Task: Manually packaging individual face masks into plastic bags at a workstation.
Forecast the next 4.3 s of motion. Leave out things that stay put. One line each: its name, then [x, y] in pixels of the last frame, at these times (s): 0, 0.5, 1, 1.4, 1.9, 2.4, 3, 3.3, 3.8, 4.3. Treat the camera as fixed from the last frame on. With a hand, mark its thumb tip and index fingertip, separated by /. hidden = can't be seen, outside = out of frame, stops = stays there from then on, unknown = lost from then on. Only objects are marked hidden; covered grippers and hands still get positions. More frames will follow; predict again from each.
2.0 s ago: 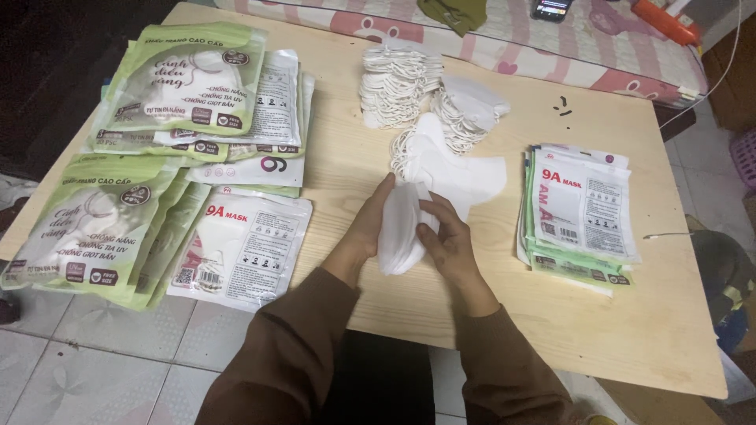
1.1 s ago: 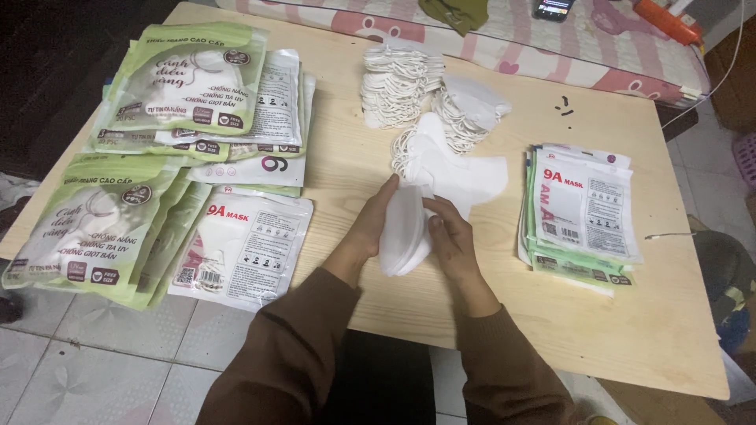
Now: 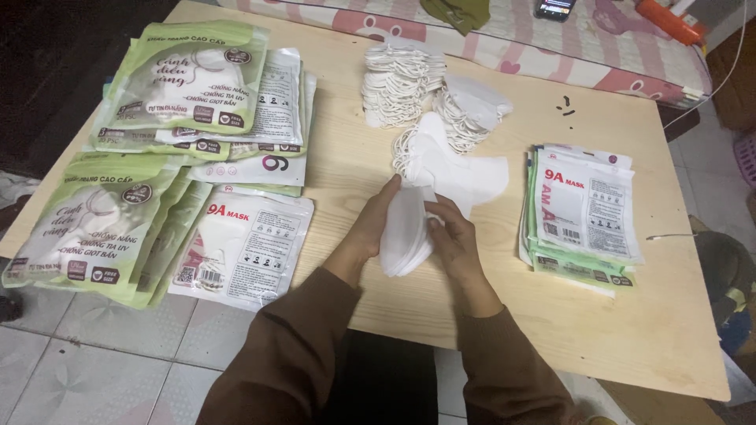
stack of white face masks: [405, 231] [407, 230] [407, 226] [414, 217] [407, 217] [403, 219] [419, 219] [413, 201] [410, 211] [419, 210]
left hand: [400, 174]/[414, 188] [400, 176]/[413, 189] [400, 176]/[400, 185] [413, 182]/[387, 174] [426, 223]/[399, 209] [422, 244]/[400, 221] [404, 211]/[391, 181] [500, 235]/[502, 216] [514, 250]/[550, 227] [536, 247]/[546, 244]
right hand: [432, 217]/[421, 204] [438, 211]/[422, 198] [437, 212]/[435, 187] [430, 216]/[444, 197] [434, 226]/[442, 205] [418, 242]/[423, 215] [426, 228]/[428, 207] [429, 217]/[433, 204] [429, 218]/[438, 207] [432, 220]/[438, 208]

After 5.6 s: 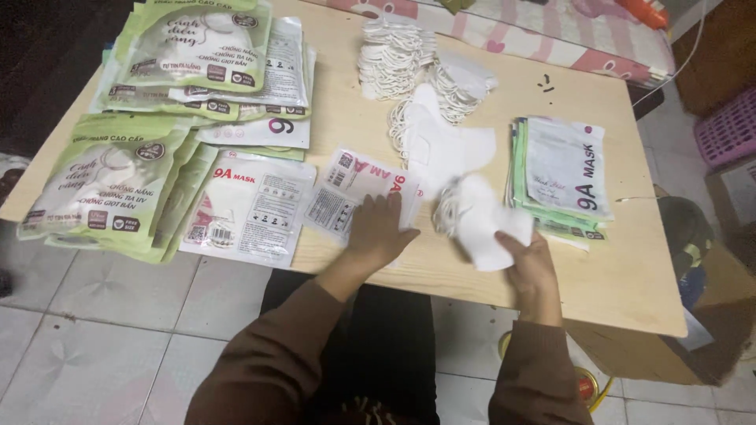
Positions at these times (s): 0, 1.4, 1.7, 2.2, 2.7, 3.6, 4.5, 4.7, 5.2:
stack of white face masks: [482, 221] [442, 265] [437, 259] [434, 248] hidden hidden hidden hidden hidden
plastic bag with red 9A MASK print: [361, 198] [373, 205] [367, 208] [379, 215] [397, 222] [394, 227] [385, 265] [323, 243] [253, 207]
left hand: [415, 235]/[394, 198] [400, 247]/[409, 215] [404, 217]/[403, 203] [415, 229]/[409, 211] [437, 263]/[436, 238] [414, 285]/[427, 269] [319, 233]/[295, 200] [249, 267]/[233, 245] [265, 257]/[252, 225]
right hand: [496, 234]/[505, 221] [451, 263]/[449, 242] [452, 259]/[456, 244] [447, 255]/[451, 233] [433, 260]/[435, 255] [441, 253]/[437, 235] [412, 270]/[416, 254] [348, 238]/[355, 227] [272, 199]/[285, 197]

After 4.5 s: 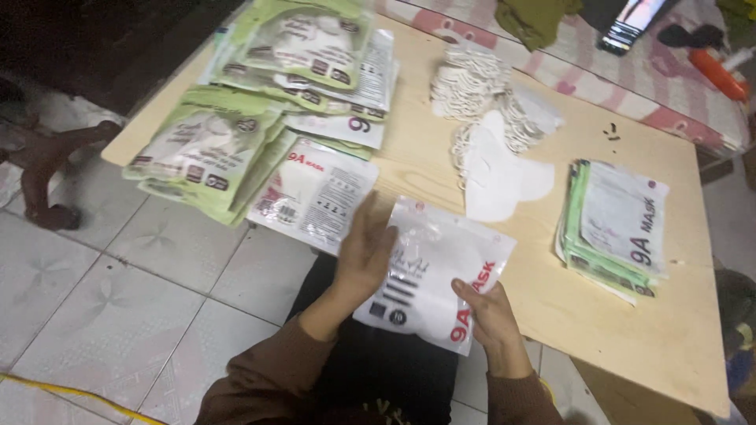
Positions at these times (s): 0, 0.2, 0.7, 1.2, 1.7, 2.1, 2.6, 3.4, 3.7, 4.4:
plastic bag with red 9A MASK print: [432, 274] [380, 240] [318, 195] stops
stack of white face masks: hidden hidden [491, 184] [491, 184] [493, 187] [493, 191] [482, 208] [469, 205] [479, 218] [480, 194]
left hand: [387, 228]/[370, 194] [321, 245]/[313, 221] [325, 242]/[320, 210] [410, 271]/[409, 234] [488, 157]/[493, 150] [510, 194]/[510, 165] [478, 168]/[479, 176] [468, 175]/[471, 179] [479, 186]/[484, 187] [471, 167]/[476, 164]
right hand: [454, 286]/[459, 270] [401, 241]/[407, 232] [339, 190]/[348, 192] [499, 200]/[503, 194] [498, 200]/[527, 186] [495, 202]/[500, 195] [499, 180]/[531, 174] [565, 200]/[585, 176] [498, 215]/[509, 188] [521, 182]/[536, 181]

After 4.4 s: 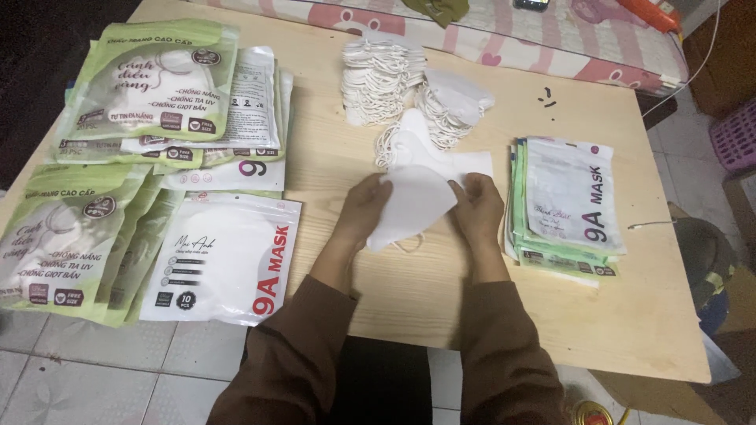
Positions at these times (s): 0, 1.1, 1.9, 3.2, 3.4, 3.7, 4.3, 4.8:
stack of white face masks: [410, 205] [423, 235] [402, 187] [408, 209] [419, 233] stops
left hand: [389, 182]/[396, 176] [406, 193]/[417, 192] [366, 170]/[374, 162] [389, 181]/[395, 178] [407, 196]/[414, 196] [409, 202]/[418, 204] [411, 203]/[421, 205] [411, 196]/[418, 194]
right hand: [452, 182]/[468, 176] [442, 209]/[450, 197] [449, 179]/[467, 171] [474, 221]/[484, 205] [451, 217]/[452, 206] [444, 210]/[442, 200] [441, 210]/[441, 204] [448, 206]/[451, 196]

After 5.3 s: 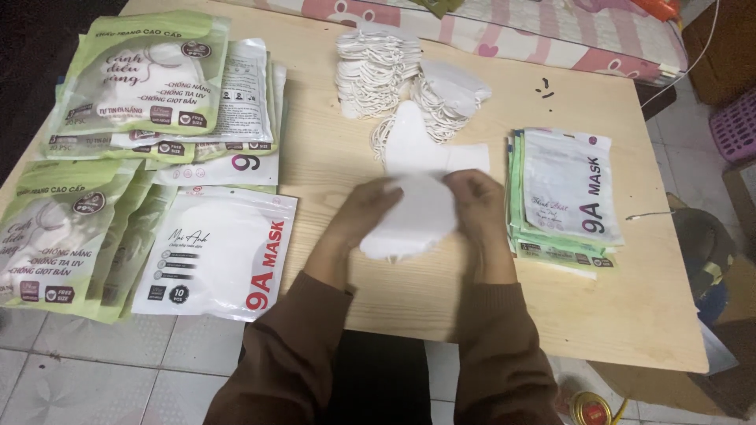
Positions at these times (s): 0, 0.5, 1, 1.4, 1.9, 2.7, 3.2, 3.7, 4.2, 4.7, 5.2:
stack of white face masks: [410, 216] [382, 180] [392, 182] [393, 179] [414, 211] [409, 220] [409, 218] [407, 221] [411, 219] [391, 183] [363, 173]
left hand: [400, 190]/[403, 181] [352, 157]/[361, 147] [358, 163]/[366, 153] [357, 160]/[364, 154] [390, 181]/[397, 175] [402, 193]/[408, 191] [398, 184]/[402, 185] [400, 187]/[404, 187] [399, 185]/[402, 185] [364, 163]/[366, 150] [349, 157]/[351, 140]
right hand: [447, 178]/[444, 176] [427, 176]/[453, 163] [440, 168]/[443, 166] [521, 153]/[541, 150] [444, 188]/[453, 177] [439, 186]/[446, 180] [439, 192]/[446, 185] [430, 182]/[430, 178] [434, 186]/[435, 179] [471, 172]/[488, 164] [428, 172]/[455, 156]

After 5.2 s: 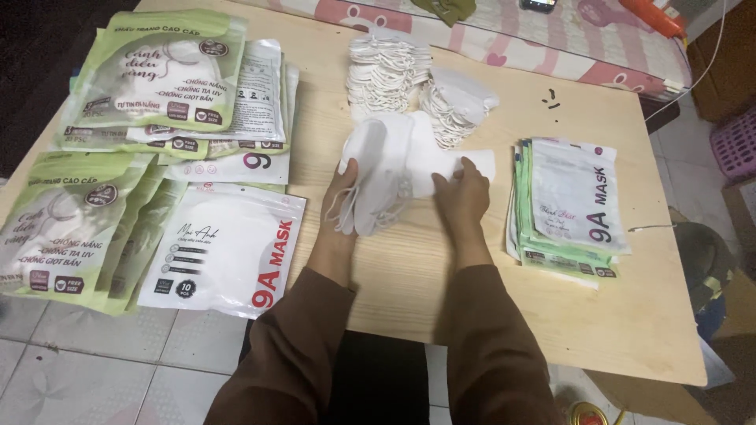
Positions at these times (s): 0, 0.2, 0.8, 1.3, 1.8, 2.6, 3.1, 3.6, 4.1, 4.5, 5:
stack of white face masks: [373, 175] [393, 179] [403, 205] [411, 221] [406, 218] [424, 188] [423, 186] [422, 191] [421, 211] [417, 218] [417, 229]
left hand: [361, 158]/[362, 141] [367, 161]/[365, 148] [397, 179]/[398, 166] [415, 197]/[414, 180] [396, 181]/[396, 168] [383, 171]/[392, 187] [375, 167]/[390, 173] [391, 184]/[397, 184] [381, 160]/[401, 171] [408, 191]/[407, 180] [422, 214]/[415, 171]
right hand: [435, 177]/[463, 161] [438, 177]/[459, 155] [479, 183]/[490, 173] [420, 199]/[428, 179] [414, 225]/[423, 198] [411, 229]/[424, 195] [411, 218]/[425, 193] [417, 223]/[425, 201] [426, 222]/[430, 205] [449, 200]/[455, 181] [427, 234]/[430, 208]

